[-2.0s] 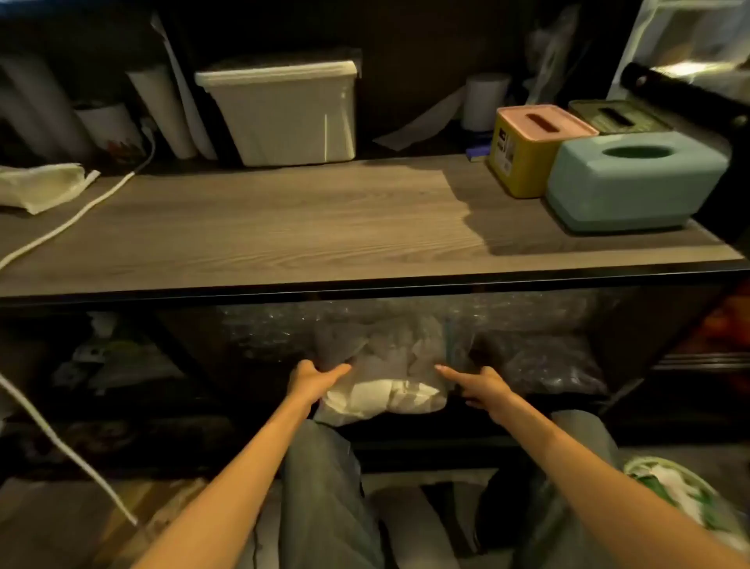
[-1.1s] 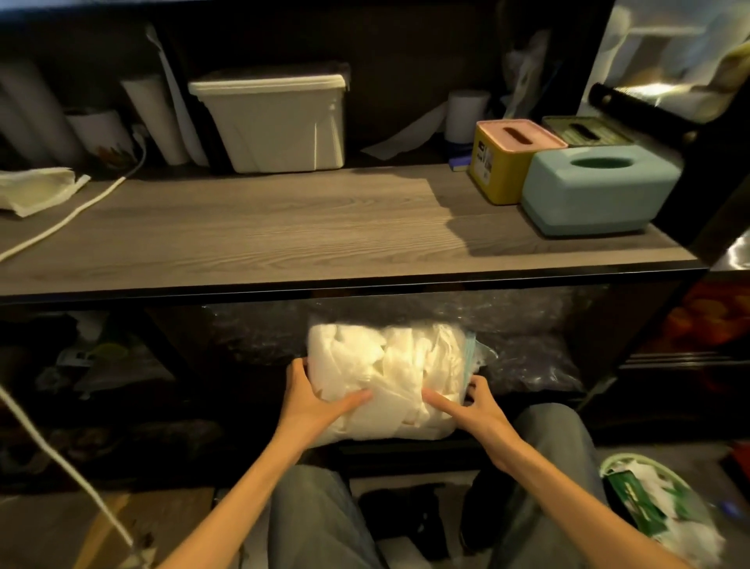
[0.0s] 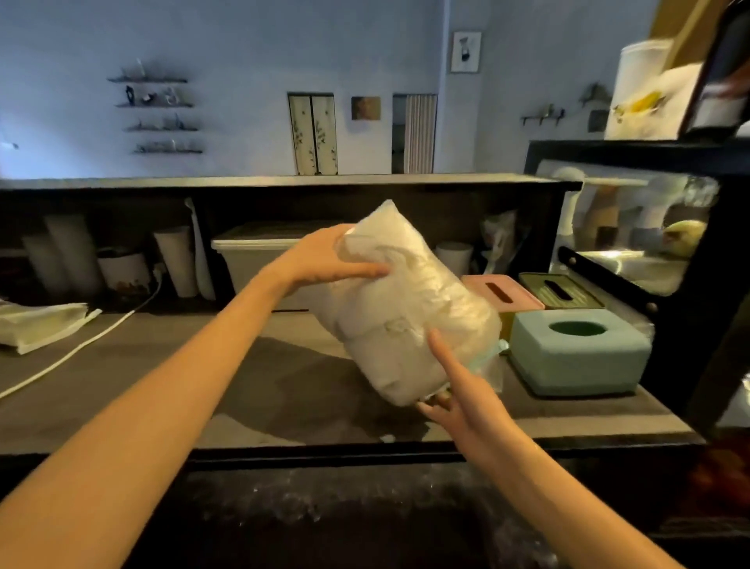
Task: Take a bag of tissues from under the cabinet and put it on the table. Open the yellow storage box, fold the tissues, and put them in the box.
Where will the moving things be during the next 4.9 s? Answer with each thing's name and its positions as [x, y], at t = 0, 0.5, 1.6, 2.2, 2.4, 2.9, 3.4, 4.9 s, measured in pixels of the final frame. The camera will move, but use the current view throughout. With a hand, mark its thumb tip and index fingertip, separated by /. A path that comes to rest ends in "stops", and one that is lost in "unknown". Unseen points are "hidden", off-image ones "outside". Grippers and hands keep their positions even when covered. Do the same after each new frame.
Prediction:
clear plastic bag of tissues: [401, 305] [404, 294] [396, 278] [396, 276] [396, 276] [391, 273] [389, 274] [385, 276]
light blue bag clip: [498, 350] [446, 314] [399, 297] [398, 297] [399, 294] [393, 294] [396, 302] [384, 298]
left hand: [390, 267]/[376, 233] [387, 302]/[362, 318] [373, 287]/[361, 307] [367, 298]/[368, 292] [369, 297]/[369, 293] [407, 304]/[409, 300] [410, 296]/[411, 299] [406, 313]/[407, 313]
right hand: [424, 340]/[440, 333] [447, 306]/[453, 329] [420, 285]/[419, 305] [427, 297]/[418, 301] [429, 293]/[422, 298] [424, 297]/[424, 292] [418, 301]/[413, 293] [415, 304]/[410, 290]

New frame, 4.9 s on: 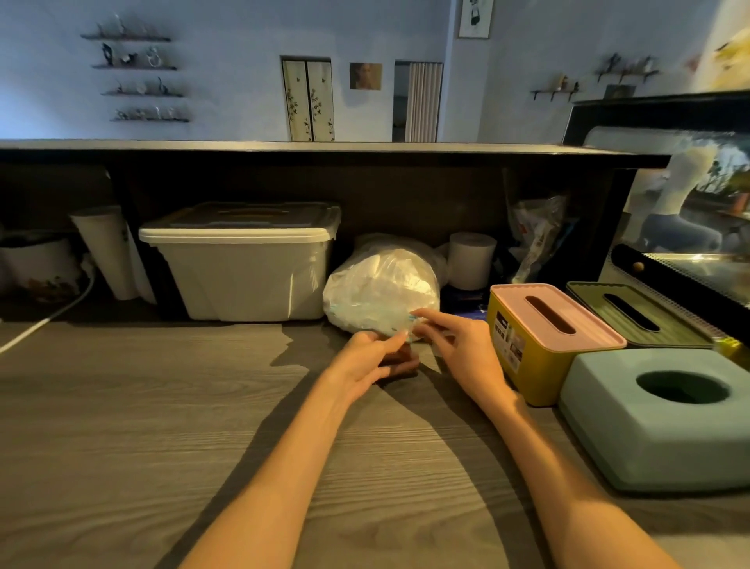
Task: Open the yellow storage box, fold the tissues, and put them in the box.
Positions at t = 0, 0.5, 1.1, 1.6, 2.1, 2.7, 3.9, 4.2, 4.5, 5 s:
clear plastic bag of tissues: [382, 287] [384, 304] stops
light blue bag clip: [381, 317] [359, 256] [467, 257] [457, 312] [457, 312] [457, 312] [457, 312] [457, 312] [457, 312] hidden
yellow storage box: [539, 358] [539, 358] [539, 358] [539, 358] [539, 358] [547, 372] [356, 485] [360, 499] [370, 476] [381, 456]
pink slotted lid: [553, 316] [553, 316] [553, 316] [553, 316] [553, 316] [555, 320] [337, 424] [333, 429] [325, 396] [297, 299]
left hand: [411, 342]/[412, 339] [339, 316]/[346, 310] [367, 292]/[365, 291] [408, 310]/[405, 309] [658, 483]/[620, 375] [533, 372]/[553, 320] [272, 437]/[312, 363] [350, 517]/[307, 378] [347, 489]/[310, 383] [327, 390]/[275, 266]
right hand: [424, 328]/[418, 307] [418, 290]/[419, 273] [509, 249]/[515, 246] [496, 285]/[504, 275] [615, 372]/[629, 370] [597, 369]/[606, 363] [347, 405]/[356, 399] [302, 429]/[328, 433] [302, 383]/[331, 417] [323, 199]/[276, 276]

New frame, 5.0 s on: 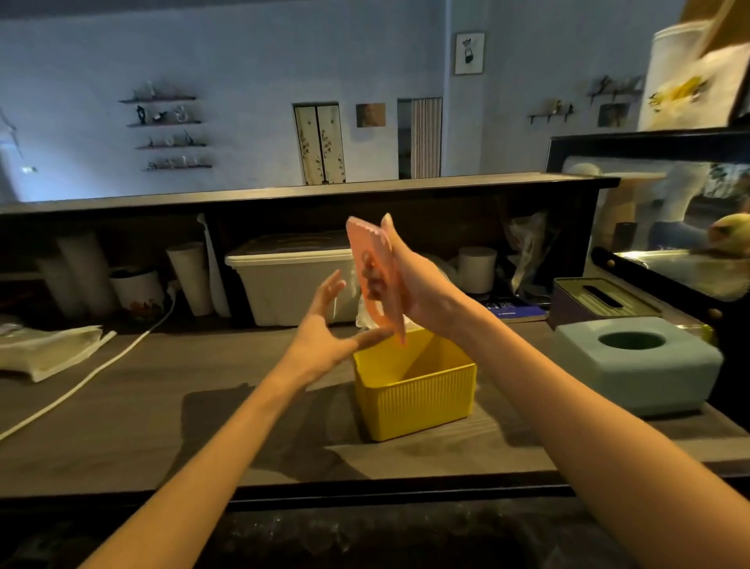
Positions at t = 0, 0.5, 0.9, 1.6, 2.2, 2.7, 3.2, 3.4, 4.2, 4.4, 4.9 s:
clear plastic bag of tissues: [366, 314] [366, 314] [366, 314] [418, 287] [421, 283] [419, 278] [416, 277] [421, 265] stops
pink slotted lid: [376, 276] [297, 339] [302, 377] [290, 372] stops
stack of white tissues: hidden hidden hidden hidden hidden [429, 331] [429, 320] [441, 310] [393, 312] [390, 313] [402, 315]
left hand: [388, 335]/[344, 269] [316, 366]/[286, 344] [328, 329]/[326, 320] [389, 300]/[392, 291] [404, 329]/[424, 330] [413, 330]/[427, 341] [378, 302]/[389, 312] [384, 295]/[394, 307] [392, 300]/[397, 297] [384, 298]/[387, 294] [398, 307]/[401, 309]
right hand: [380, 225]/[351, 272] [415, 314]/[420, 317] [441, 300]/[455, 306] [437, 285]/[442, 285] [454, 302]/[453, 298] [423, 343]/[416, 321] [437, 300]/[436, 290] [447, 285]/[439, 291] [418, 316]/[423, 299] [418, 326]/[417, 295] [424, 312]/[418, 305]

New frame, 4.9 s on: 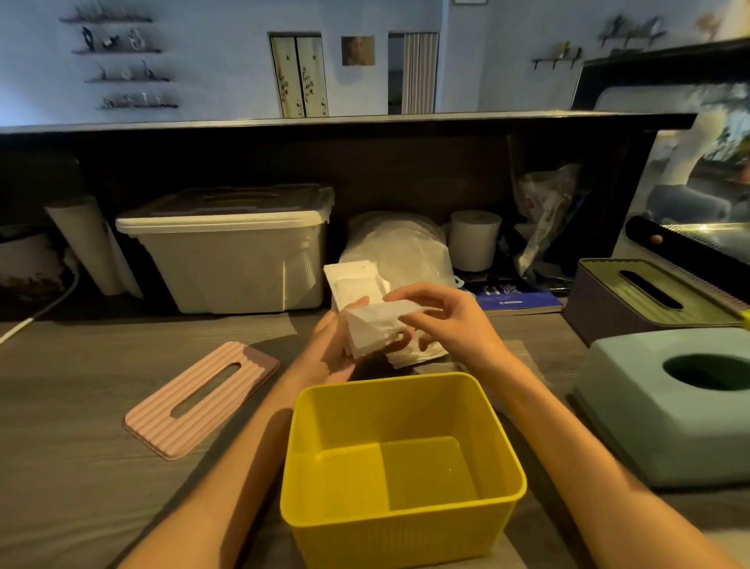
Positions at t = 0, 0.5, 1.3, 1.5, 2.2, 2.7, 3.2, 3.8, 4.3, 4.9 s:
stack of white tissues: [369, 312] [376, 321] [368, 322] [377, 322] [385, 331] [392, 352] [390, 355] [388, 361] [379, 333] [366, 330]
left hand: [363, 300]/[370, 301] [388, 310]/[386, 308] [349, 287]/[388, 305] [358, 291]/[391, 307] [385, 349]/[385, 324] [376, 336]/[378, 335] [363, 309]/[369, 329] [383, 323]/[377, 337] [378, 342]/[374, 320] [316, 321]/[319, 324]
right hand: [399, 311]/[391, 300] [411, 289]/[409, 290] [463, 251]/[449, 248] [419, 277]/[409, 284] [405, 331]/[402, 302] [407, 353]/[409, 312] [399, 362]/[391, 322] [402, 363]/[403, 326] [408, 331]/[409, 297] [375, 332]/[374, 328]

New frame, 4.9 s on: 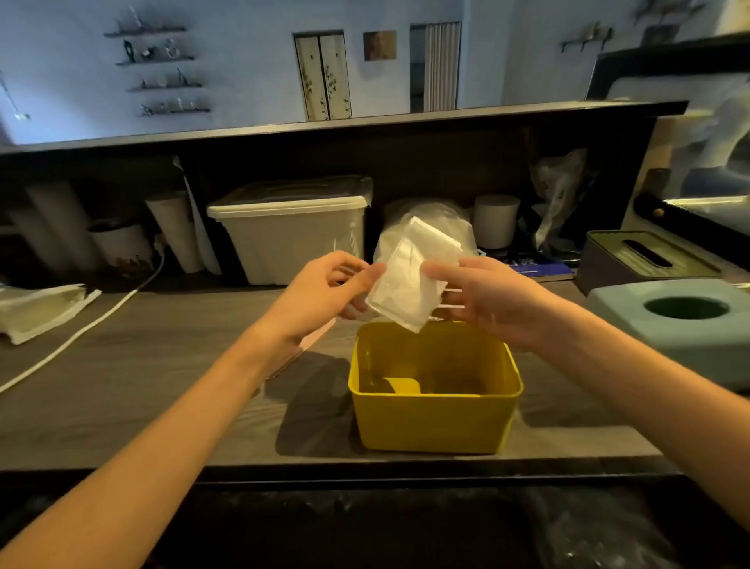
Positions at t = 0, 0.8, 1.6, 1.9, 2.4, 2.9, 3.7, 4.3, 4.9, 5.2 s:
stack of white tissues: [412, 273] [402, 377] [402, 393] stops
stack of white tissues: hidden hidden [438, 301] [430, 292] [441, 287] [428, 283] [419, 297] stops
left hand: [380, 264]/[378, 271] [367, 327]/[376, 346] [403, 279]/[418, 279] [402, 272]/[413, 271] [397, 268]/[406, 272] [411, 257]/[437, 272] [425, 279]/[446, 290] [400, 261]/[442, 273] [409, 263]/[439, 281] [429, 269]/[454, 297]
right hand: [420, 274]/[417, 276] [404, 376]/[427, 387] [441, 313]/[422, 284] [436, 311]/[416, 278] [464, 276]/[441, 253] [442, 253]/[427, 264] [457, 238]/[447, 247] [444, 265]/[438, 257] [440, 280]/[443, 248] [432, 274]/[435, 249]

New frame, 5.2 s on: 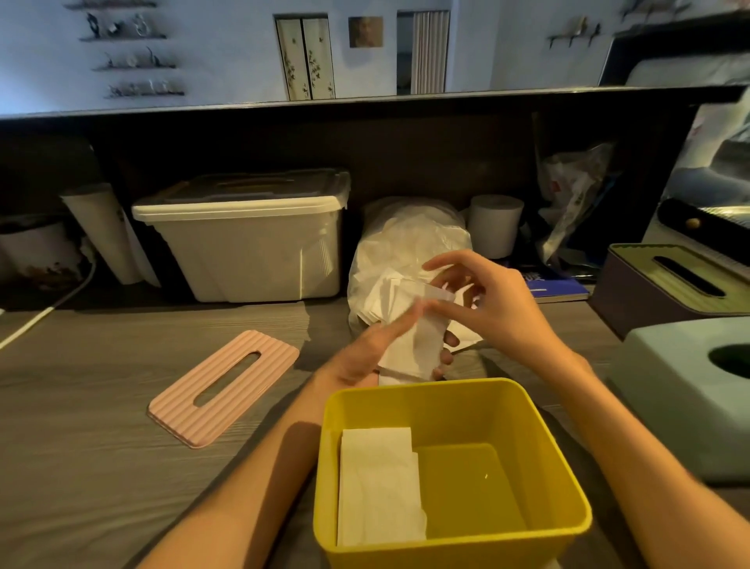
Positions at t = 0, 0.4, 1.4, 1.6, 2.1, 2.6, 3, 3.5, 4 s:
stack of white tissues: [408, 328] [408, 335] [402, 324] [390, 319] [384, 315] [383, 319] [405, 323] [358, 300] [341, 295]
left hand: [419, 297]/[451, 331] [436, 342]/[447, 357] [398, 291]/[435, 306] [391, 280]/[407, 295] [390, 287]/[401, 295] [372, 274]/[411, 294] [397, 283]/[442, 295] [366, 264]/[378, 249] [340, 262]/[363, 265]
right hand: [423, 303]/[427, 270] [376, 309]/[375, 298] [412, 278]/[416, 262] [402, 321]/[419, 284] [408, 314]/[419, 286] [447, 269]/[431, 258] [410, 289]/[409, 266] [398, 325]/[405, 299] [438, 275]/[428, 267]

